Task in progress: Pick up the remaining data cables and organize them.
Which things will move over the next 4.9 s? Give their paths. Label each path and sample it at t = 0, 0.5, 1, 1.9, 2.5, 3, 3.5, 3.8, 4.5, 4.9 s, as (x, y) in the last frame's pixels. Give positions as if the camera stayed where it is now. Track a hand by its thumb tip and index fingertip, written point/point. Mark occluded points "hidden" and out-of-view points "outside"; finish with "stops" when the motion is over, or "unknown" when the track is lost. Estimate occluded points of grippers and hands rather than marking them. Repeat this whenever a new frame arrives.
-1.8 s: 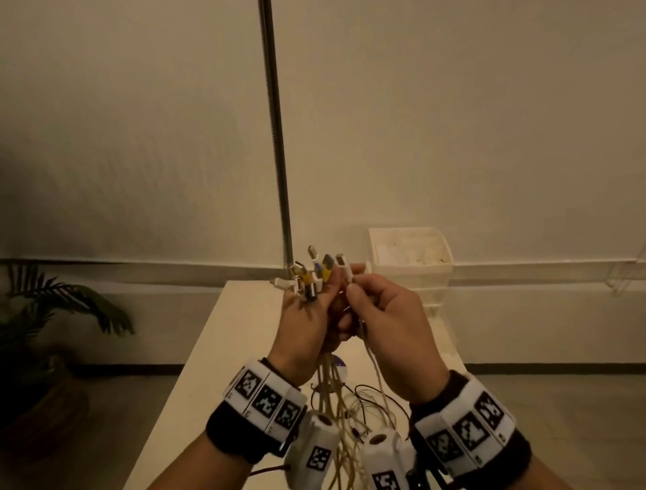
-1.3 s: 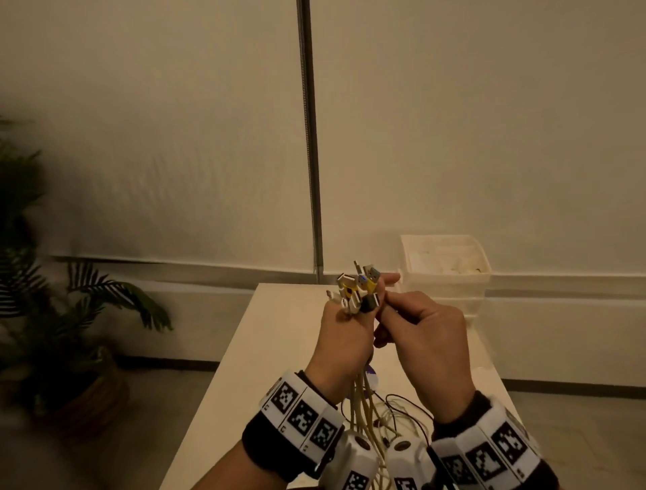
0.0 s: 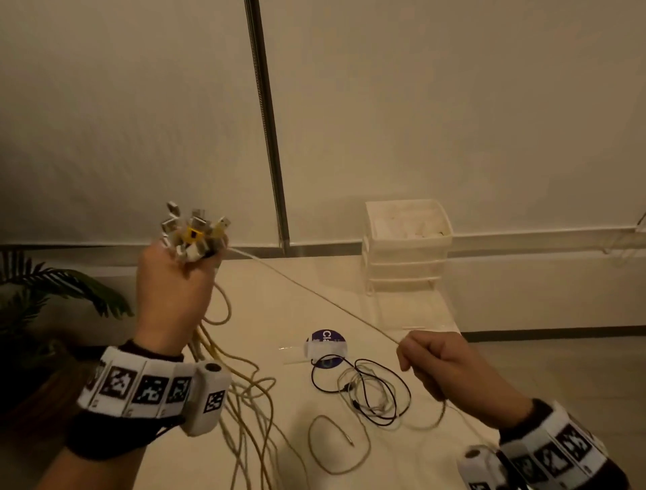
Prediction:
bundle of white and yellow data cables: (214, 352) (312, 432) (306, 437) (256, 393) hidden hidden (260, 454) (255, 451) (302, 357) (319, 361)
white data cable: (348, 312) (419, 416) (431, 424) (354, 340) hidden hidden hidden hidden hidden hidden
kinked white data cable: (363, 406) (363, 406) (363, 406) (363, 406) (363, 406) (363, 406) (363, 406) (364, 396) (341, 344) (320, 342)
left hand: (224, 235)/(226, 243) (349, 329)/(368, 340) (337, 334)/(372, 345) (262, 279)/(270, 294) unknown
right hand: (401, 341)/(406, 374) (375, 317)/(371, 349) (386, 341)/(385, 373) (418, 393)/(407, 424) unknown

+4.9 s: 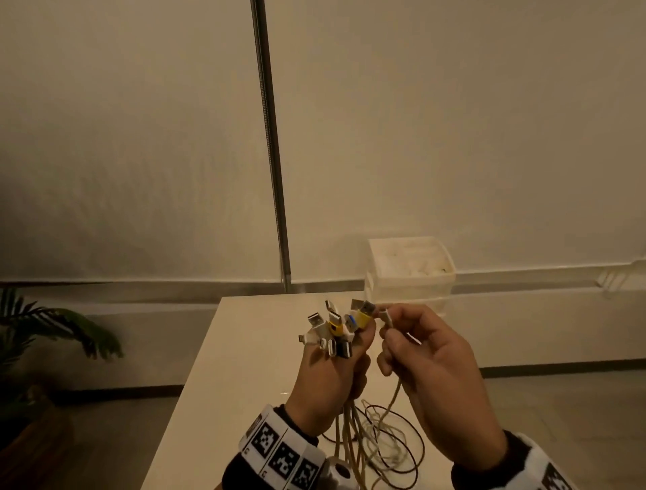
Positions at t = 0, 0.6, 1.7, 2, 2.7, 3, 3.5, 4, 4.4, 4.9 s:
bundle of white and yellow data cables: (349, 419) (345, 433) (309, 439) (299, 446) (276, 424) (347, 487) (286, 424) (346, 473) (289, 424) (264, 418)
kinked white data cable: (386, 416) (389, 442) (424, 462) (398, 374) (387, 378) (434, 429) (371, 364) (395, 434) (344, 354) (342, 342)
left hand: (370, 328)/(374, 342) (367, 339)/(368, 355) (313, 351)/(333, 340) (306, 335)/(316, 329) (266, 329)/(282, 340) (369, 390)/(394, 397) (272, 334)/(282, 343) (359, 364)/(378, 373) (269, 324)/(280, 337) (252, 316)/(258, 309)
right hand: (387, 337)/(377, 321) (376, 367)/(372, 364) (409, 384)/(409, 411) (407, 390)/(404, 412) (409, 387)/(406, 409) (400, 369)/(394, 391) (413, 381)/(408, 402) (391, 362)/(384, 379) (389, 385)/(389, 406) (397, 362)/(394, 378)

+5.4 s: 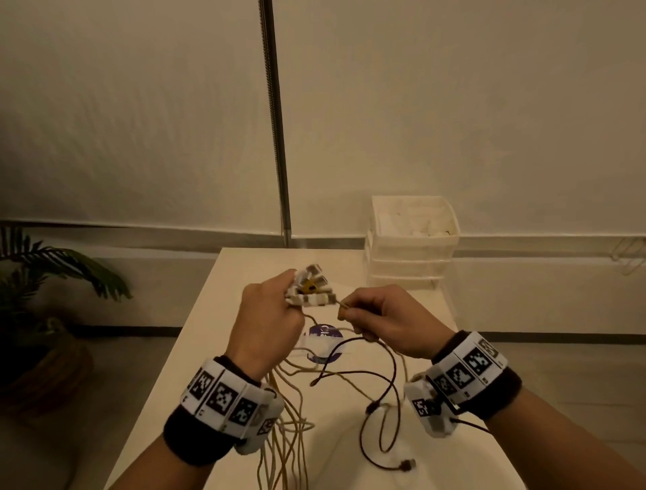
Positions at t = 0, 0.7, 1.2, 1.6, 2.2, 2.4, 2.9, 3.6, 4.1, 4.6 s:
bundle of white and yellow data cables: (280, 396) (273, 386) (283, 400) (288, 398) (289, 402) (287, 402) (283, 400) (283, 397) (272, 384) (280, 394)
kinked white data cable: (343, 306) (341, 291) (352, 280) (354, 285) (352, 292) (353, 291) (350, 291) (353, 291) (353, 312) (380, 362)
left hand: (286, 296)/(307, 298) (280, 288)/(301, 297) (306, 309)/(322, 323) (329, 318)/(330, 331) (343, 325)/(327, 342) (340, 323)/(326, 340) (329, 318)/(317, 337) (319, 313)/(323, 330) (299, 294)/(313, 291) (309, 304)/(324, 319)
right hand: (347, 312)/(340, 319) (355, 305)/(343, 309) (368, 290)/(355, 291) (365, 289)/(351, 287) (360, 294)/(345, 291) (361, 293)/(347, 291) (363, 294)/(351, 294) (370, 293)/(358, 292) (373, 303)/(365, 308) (352, 304)/(341, 313)

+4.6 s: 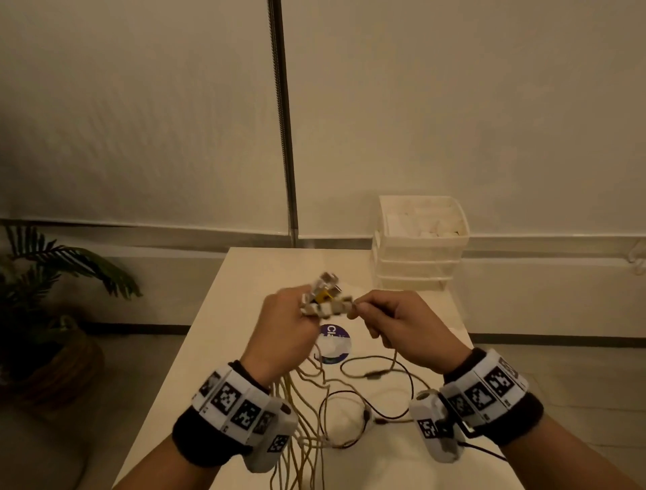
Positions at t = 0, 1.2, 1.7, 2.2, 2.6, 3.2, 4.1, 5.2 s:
bundle of white and yellow data cables: (288, 394) hidden hidden (237, 476) (255, 456) (314, 373) (323, 354) (248, 364)
black data cable: (363, 399) (363, 399) (363, 399) (363, 399) (374, 408) (367, 373) (364, 366) (394, 312)

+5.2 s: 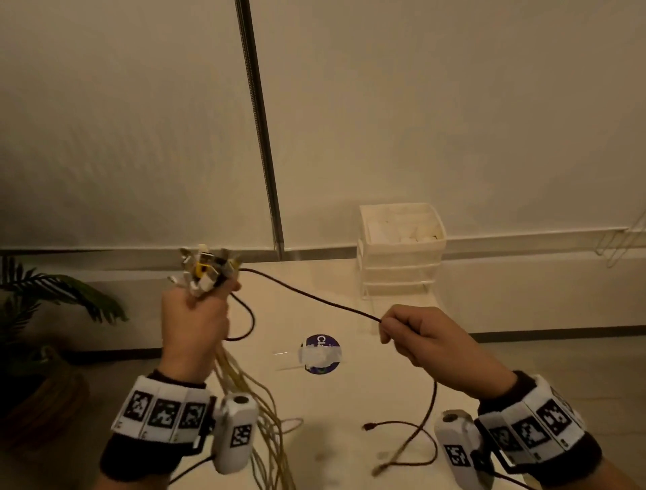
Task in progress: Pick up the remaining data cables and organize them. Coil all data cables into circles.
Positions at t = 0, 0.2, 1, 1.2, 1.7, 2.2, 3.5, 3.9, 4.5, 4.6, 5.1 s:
bundle of white and yellow data cables: (233, 376) (235, 390) (306, 421) (301, 398) (302, 415) (307, 426) hidden hidden hidden hidden (271, 448)
black data cable: (358, 312) (357, 319) (370, 325) (366, 322) (384, 279) (373, 373) hidden hidden hidden hidden (284, 425)
left hand: (235, 274)/(240, 287) (243, 284)/(237, 287) (336, 335)/(363, 329) (312, 303)/(328, 307) (312, 307)/(316, 244) (336, 328)/(351, 342) unknown
right hand: (381, 322)/(382, 347) (381, 326)/(383, 351) (374, 324)/(381, 349) (376, 323)/(363, 345) (384, 319)/(375, 344) (365, 325)/(357, 350) unknown

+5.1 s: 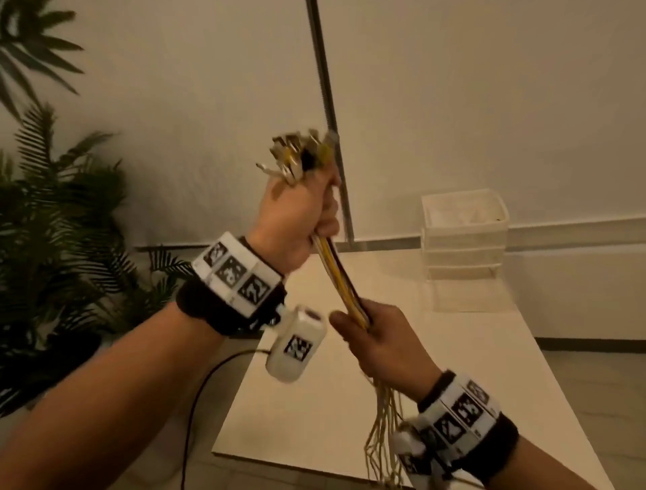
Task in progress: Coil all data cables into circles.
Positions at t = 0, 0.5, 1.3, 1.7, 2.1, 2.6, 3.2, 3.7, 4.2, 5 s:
bundle of white and yellow data cables: (339, 278) (314, 283) (291, 251) (295, 254) (296, 248) (306, 248) (345, 291) (302, 281) (327, 328) (347, 292)
black data cable: (346, 278) (328, 287) (343, 258) (361, 301) (406, 277) (380, 310) (374, 416) (311, 283) (359, 376) (347, 289)
left hand: (333, 160)/(333, 190) (255, 156)/(261, 176) (191, 98)/(207, 128) (187, 88)/(201, 116) (197, 126)/(204, 141) (207, 93)/(221, 113) (359, 166)/(353, 188) (236, 157)/(249, 184) (319, 226)/(316, 275) (343, 333)/(360, 289)
right hand: (327, 310)/(355, 333) (353, 360)/(378, 383) (362, 353)/(363, 343) (382, 334)/(376, 340) (434, 321)/(431, 286) (391, 395)/(404, 404) (319, 261)/(326, 228) (341, 352)/(352, 371) (326, 363)/(319, 311) (347, 295)/(355, 310)

